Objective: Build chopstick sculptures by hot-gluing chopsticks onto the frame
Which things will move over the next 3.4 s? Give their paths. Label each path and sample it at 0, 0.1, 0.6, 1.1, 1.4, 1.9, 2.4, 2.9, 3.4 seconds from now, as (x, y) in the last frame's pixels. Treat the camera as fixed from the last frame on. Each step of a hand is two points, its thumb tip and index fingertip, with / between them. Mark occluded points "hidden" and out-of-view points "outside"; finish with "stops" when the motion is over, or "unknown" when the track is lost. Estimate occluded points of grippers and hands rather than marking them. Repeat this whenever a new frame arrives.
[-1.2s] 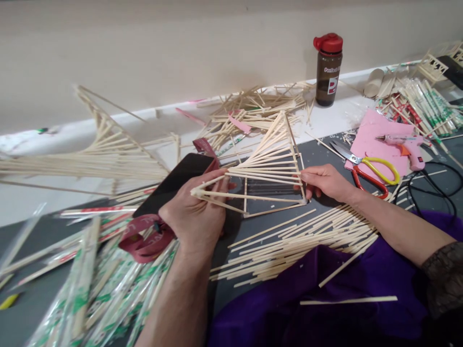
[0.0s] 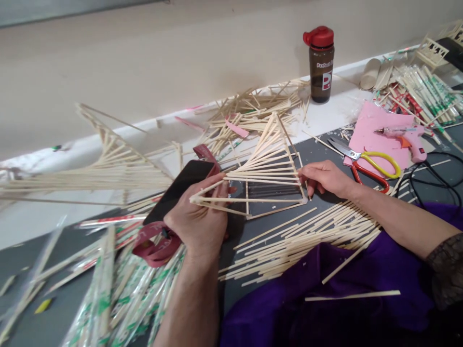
right hand: (299, 173)/(298, 186) (299, 180)/(299, 188) (325, 151)/(325, 157) (313, 173)/(311, 178) (303, 190)/(300, 191) (307, 188)/(305, 194) (344, 129)/(343, 142) (360, 116)/(356, 117) (339, 137)/(325, 111)

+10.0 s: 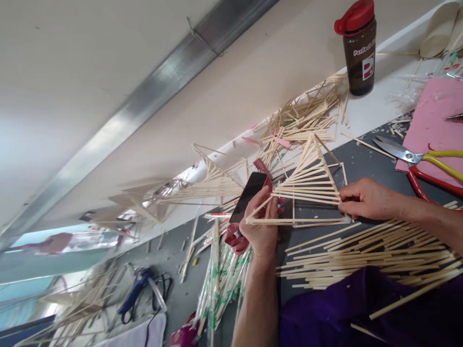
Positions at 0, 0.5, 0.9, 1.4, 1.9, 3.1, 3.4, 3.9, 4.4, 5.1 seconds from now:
partly built chopstick sculpture: (307, 186) (307, 186) (307, 183) (315, 184) (317, 184) (339, 174) (338, 176) (334, 179) (335, 176) (338, 177)
left hand: (274, 196)/(264, 188) (272, 198)/(272, 193) (278, 194)/(261, 183) (270, 198)/(273, 192) (266, 210)/(279, 196) (324, 222)/(327, 214) (324, 223)/(329, 216) (324, 229)/(329, 229) (318, 230)/(321, 227) (320, 230)/(325, 230)
right hand: (341, 208)/(352, 215) (339, 208)/(352, 215) (345, 209)/(350, 213) (350, 210)/(359, 212) (365, 197)/(365, 202) outside unknown

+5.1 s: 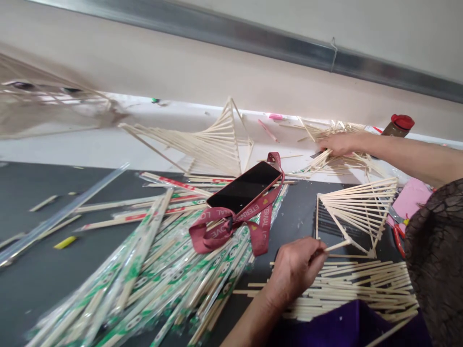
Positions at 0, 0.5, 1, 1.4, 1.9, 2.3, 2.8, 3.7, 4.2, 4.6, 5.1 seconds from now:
partly built chopstick sculpture: (357, 210) (357, 213) (340, 206) (360, 212) (354, 215) (356, 215) (352, 214) (356, 216) (349, 216) (338, 211) (336, 213)
twisted chopstick sculpture: (212, 145) (212, 145) (212, 145) (212, 145) (212, 145) (212, 145) (212, 145) (212, 145) (212, 145) (221, 142) (235, 122)
heap of chopstick offcuts: (339, 156) (333, 164) stops
right hand: (329, 158)/(323, 155) (306, 147)/(295, 141) (276, 150)/(274, 144) (324, 159)/(321, 156) (308, 141)/(308, 133) (321, 143)/(320, 141) unknown

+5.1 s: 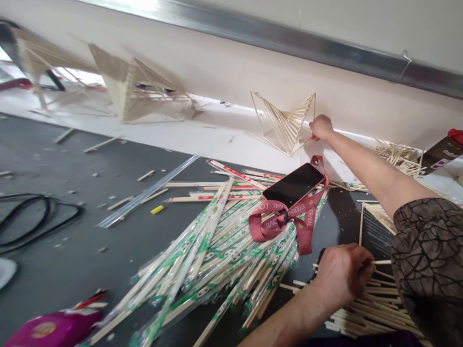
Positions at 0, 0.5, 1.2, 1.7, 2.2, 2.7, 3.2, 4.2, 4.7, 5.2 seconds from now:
partly built chopstick sculpture: (378, 223) (386, 223) (388, 224) (386, 224) (391, 223) (390, 224) (387, 225) (403, 228) (405, 228) (412, 225)
left hand: (368, 268)/(370, 271) (370, 268)/(372, 267) (371, 267)/(373, 265) (369, 268)/(372, 266) (370, 267)/(372, 264) (370, 267)/(371, 264) (366, 265)/(370, 264) (363, 263)/(369, 266) (363, 263)/(369, 265) (366, 257)/(367, 257)
right hand: (307, 125)/(309, 132) (308, 137)/(310, 141) (318, 157)/(319, 152) (291, 155)/(296, 152) (303, 158)/(305, 158) (304, 153)/(305, 153) (302, 154)/(302, 156) (354, 154)/(352, 154) (353, 154)/(351, 153) (449, 171)/(437, 173)

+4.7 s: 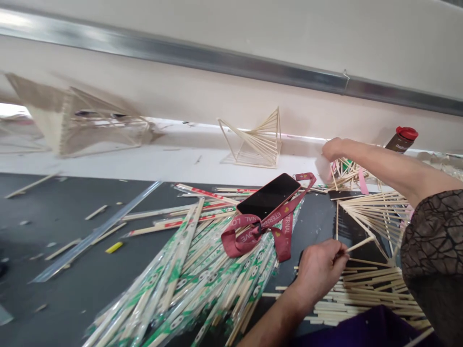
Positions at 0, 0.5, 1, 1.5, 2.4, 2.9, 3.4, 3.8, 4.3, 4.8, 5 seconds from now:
partly built chopstick sculpture: (373, 218) (378, 214) (376, 210) (371, 208) (372, 208) (372, 206) (377, 207) (365, 204) stops
left hand: (341, 257)/(347, 258) (343, 251)/(345, 251) (346, 249)/(342, 245) (349, 251)/(340, 248) (345, 250)/(340, 246) (349, 250)/(342, 247) (349, 249)/(343, 245) (341, 243)/(336, 239) (340, 245)/(336, 245) stops
right hand: (325, 158)/(323, 157) (390, 164)/(383, 166) (420, 205)/(412, 199) (407, 229)/(402, 226) (393, 237)/(392, 239) (390, 233)/(389, 237) (403, 236)/(401, 241) (400, 228)/(394, 229) (381, 229)/(379, 225) (393, 218)/(383, 215) (395, 220)/(383, 216)

